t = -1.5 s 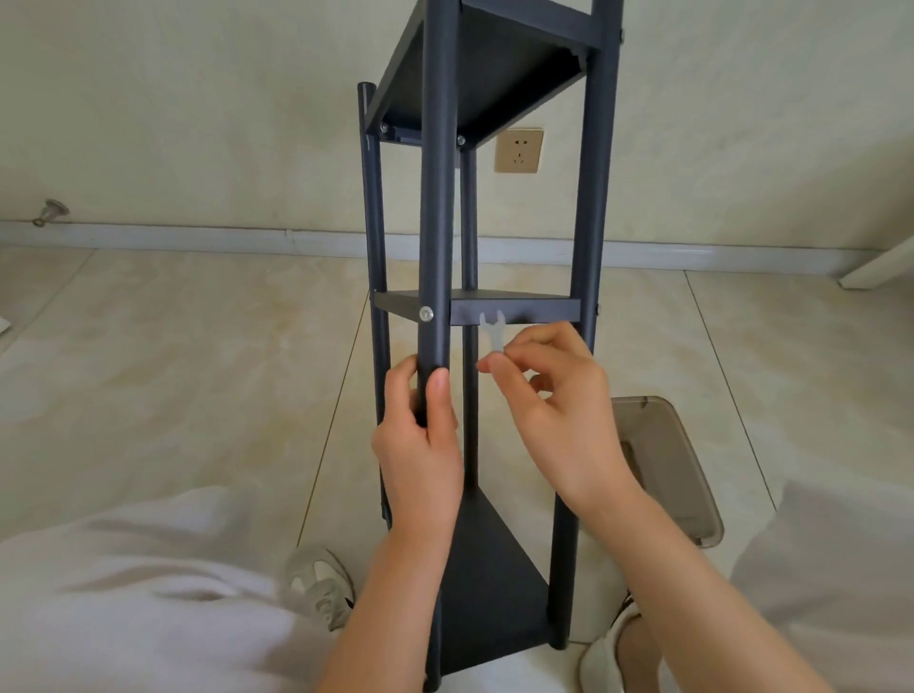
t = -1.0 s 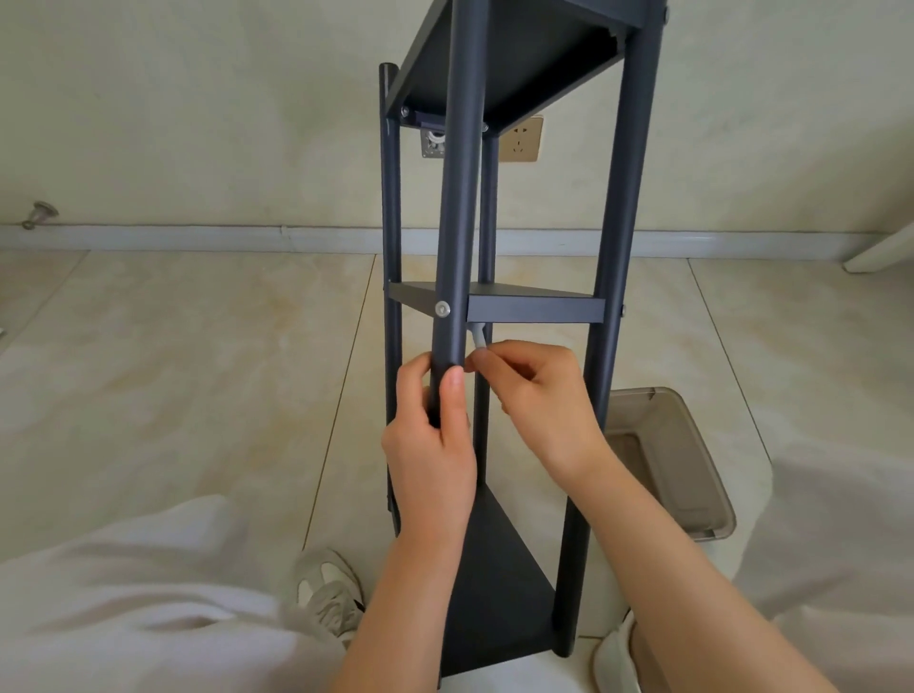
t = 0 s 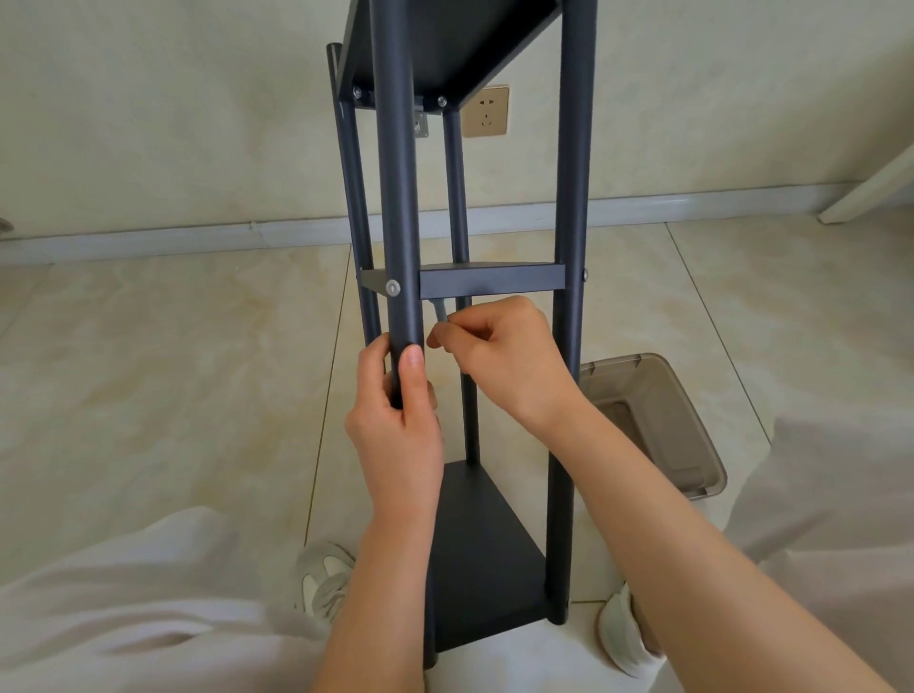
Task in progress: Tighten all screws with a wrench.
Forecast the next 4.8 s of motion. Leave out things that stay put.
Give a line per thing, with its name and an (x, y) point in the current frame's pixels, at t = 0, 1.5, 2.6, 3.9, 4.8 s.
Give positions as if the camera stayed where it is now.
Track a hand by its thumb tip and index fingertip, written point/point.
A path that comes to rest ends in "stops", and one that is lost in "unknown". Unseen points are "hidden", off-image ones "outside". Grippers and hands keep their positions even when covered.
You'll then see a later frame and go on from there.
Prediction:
small silver wrench: (441, 314) (418, 310) (430, 303) (428, 319) (432, 313)
right hand: (445, 324)/(429, 344) (425, 320)/(426, 358) (435, 308)/(435, 346) (435, 330)/(441, 362) (439, 318)/(448, 357)

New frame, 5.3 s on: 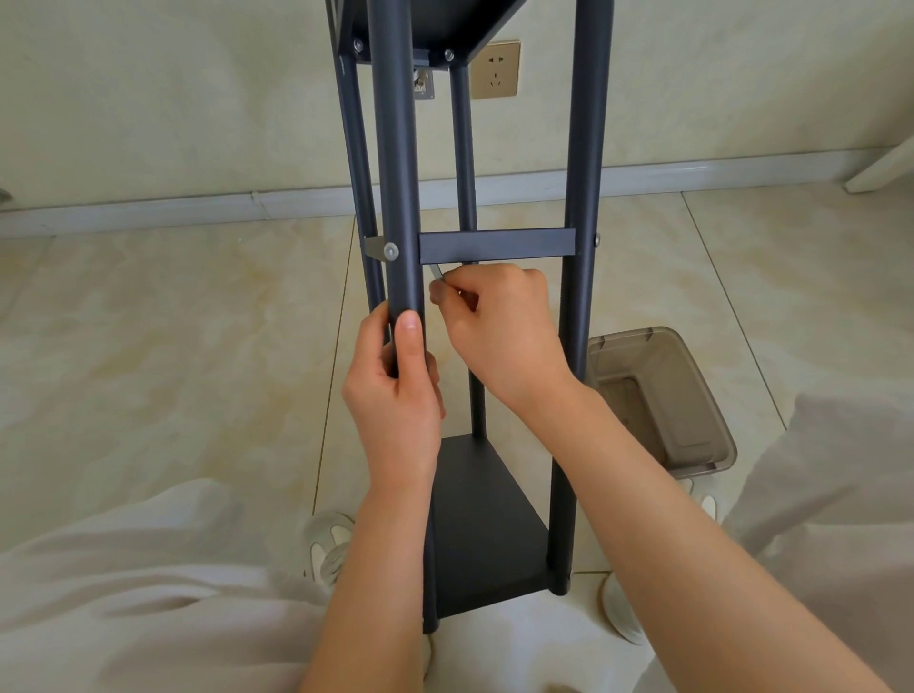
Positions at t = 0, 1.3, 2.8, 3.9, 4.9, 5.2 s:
black three-tier shelf: (470, 246) (467, 246) (507, 280) (533, 274) (497, 258) (489, 252)
small silver wrench: (437, 274) (499, 324) (547, 66) outside (512, 150) (544, 285)
left hand: (399, 314)/(409, 308) (396, 315)/(411, 329) (399, 348)/(392, 339) (516, 375)/(490, 371) (471, 337)/(459, 343) (441, 320)/(433, 337)
right hand: (444, 276)/(449, 317) (504, 332)/(515, 364) (535, 122)/(524, 138) (491, 33)/(469, 64) (516, 177)/(500, 205) (536, 306)/(517, 309)

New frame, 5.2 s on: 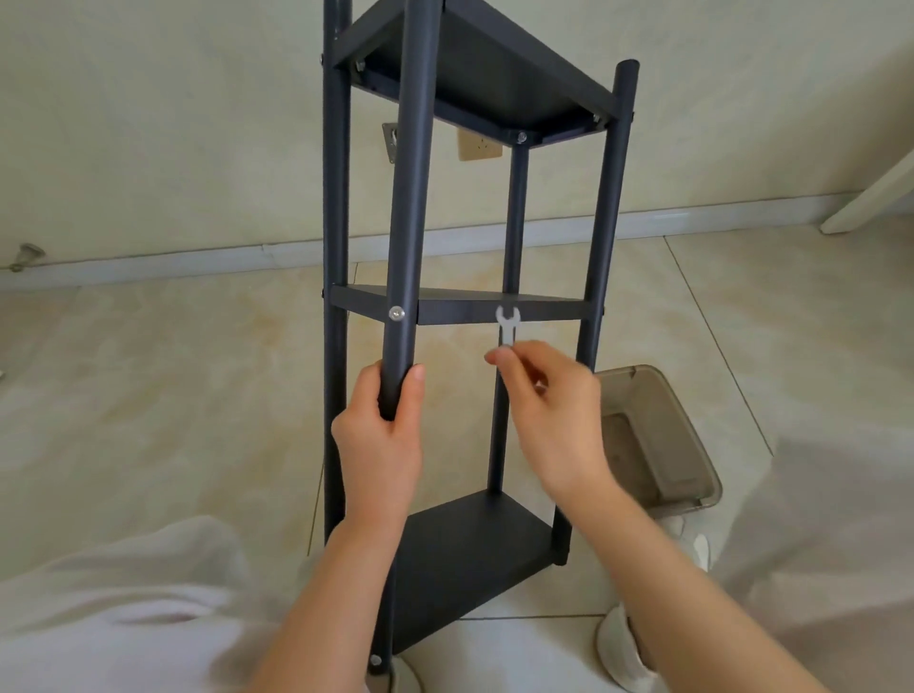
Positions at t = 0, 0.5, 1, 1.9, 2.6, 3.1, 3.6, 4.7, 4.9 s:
black three-tier shelf: (457, 306) (455, 304) (442, 308) (449, 309) (447, 309) (441, 312) stops
small silver wrench: (508, 333) (450, 349) (428, 335) (413, 328) (423, 351) (407, 341) (404, 333) (406, 353) (411, 357)
left hand: (413, 367)/(410, 380) (411, 357)/(417, 375) (390, 360)/(396, 357) (391, 361)/(397, 346) (389, 360)/(394, 364) (374, 362)/(384, 368) stops
right hand: (501, 352)/(486, 355) (444, 361)/(435, 378) (432, 347)/(434, 381) (404, 332)/(401, 360) (424, 362)/(416, 392) (419, 355)/(413, 384) (412, 340)/(420, 376) (410, 366)/(416, 400) (417, 370)/(419, 402)

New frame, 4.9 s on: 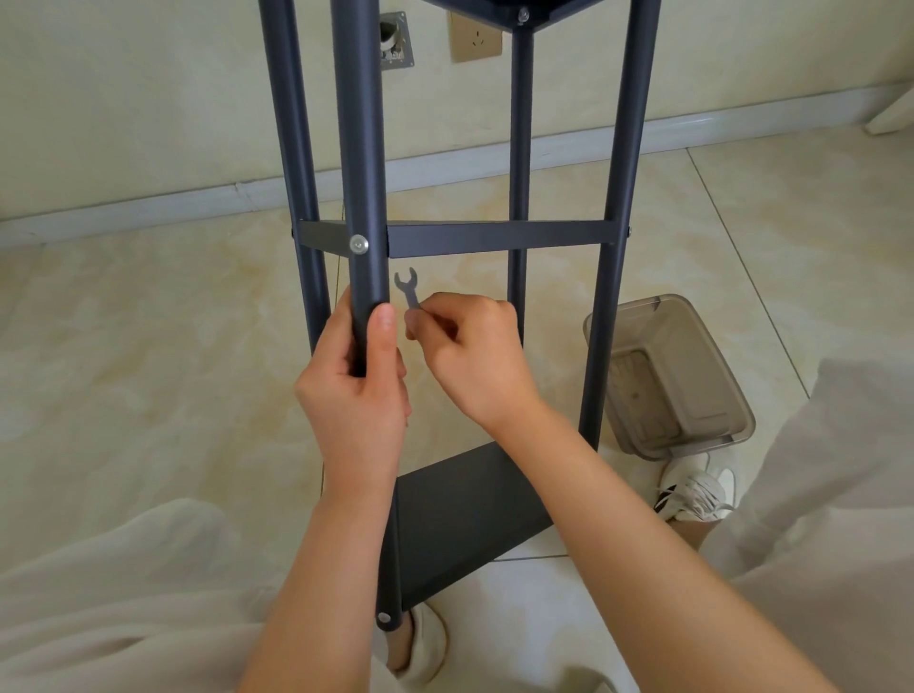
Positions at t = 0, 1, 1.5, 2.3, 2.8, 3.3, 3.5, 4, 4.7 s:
black three-tier shelf: (447, 239) (449, 236) (447, 237) (468, 230) (465, 233) (459, 236) (459, 237) (462, 231) (470, 259)
small silver wrench: (411, 294) (394, 264) (480, 270) (621, 280) (648, 368) (644, 385) (646, 391) (656, 419) (656, 419)
left hand: (371, 306)/(383, 312) (371, 303)/(384, 291) (370, 305)/(383, 300) (395, 302)/(406, 304) (389, 307)/(397, 309) (380, 313)/(391, 315) (382, 317)/(395, 316) (385, 311)/(397, 289) (365, 349)/(389, 348)
right hand: (420, 310)/(425, 347) (395, 273)/(392, 303) (389, 271)/(391, 300) (594, 298)/(578, 309) (646, 384)/(644, 399) (656, 407)/(650, 407) (655, 411)/(648, 409) (690, 211)/(655, 219) (662, 84)/(662, 119)

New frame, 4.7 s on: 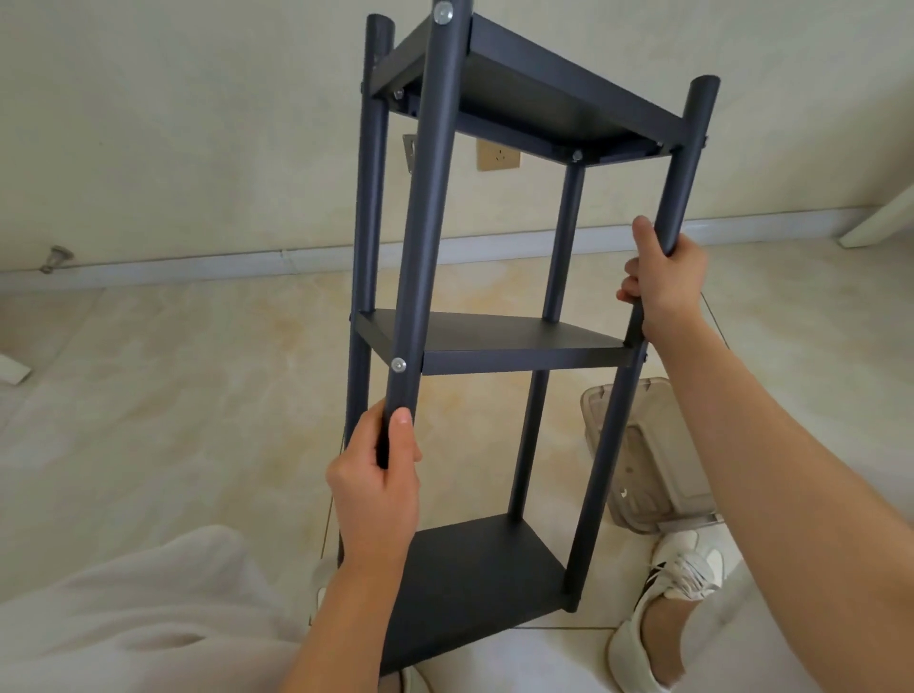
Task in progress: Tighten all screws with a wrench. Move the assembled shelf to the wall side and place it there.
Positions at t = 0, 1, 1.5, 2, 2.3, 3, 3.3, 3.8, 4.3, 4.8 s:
black three-tier shelf: (483, 343) (384, 243) (314, 198) (155, 7) outside hidden hidden outside outside outside
left hand: (397, 412)/(412, 410) (140, 32)/(161, 114) (153, 94)/(160, 133) outside outside unknown
right hand: (639, 220)/(640, 245) (536, 28)/(546, 77) (402, 17)/(424, 54) outside outside outside outside outside outside outside

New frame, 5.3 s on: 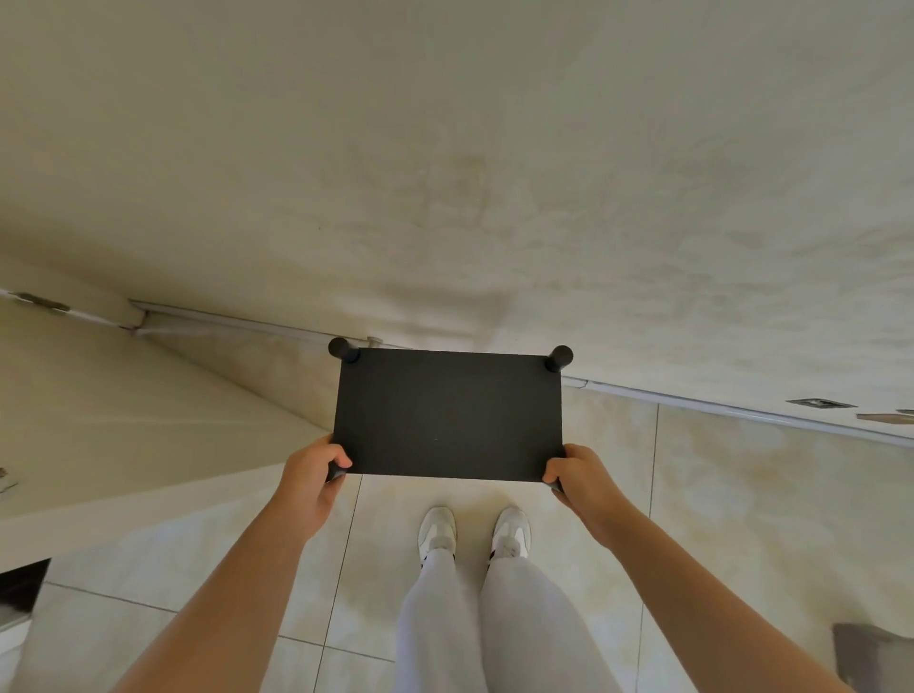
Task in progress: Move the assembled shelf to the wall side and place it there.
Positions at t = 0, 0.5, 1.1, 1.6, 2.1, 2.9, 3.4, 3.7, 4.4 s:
black three-tier shelf: (448, 414) (445, 419) (441, 436) (443, 434) (428, 395) (394, 364) stops
left hand: (345, 468)/(356, 448) (345, 461)/(358, 439) (361, 399)/(359, 402) (371, 385)/(371, 402) (356, 340)/(356, 363) (321, 322)/(321, 342) (322, 317)/(321, 337) (325, 305)/(325, 326) (324, 304)/(326, 334)
right hand: (550, 484)/(554, 479) (531, 485)/(532, 478) (521, 431)/(531, 422) (516, 401)/(537, 409) (501, 364)/(516, 373) (459, 327)/(479, 332) (459, 328)/(481, 333) (461, 328)/(481, 335) (462, 335)/(479, 337)

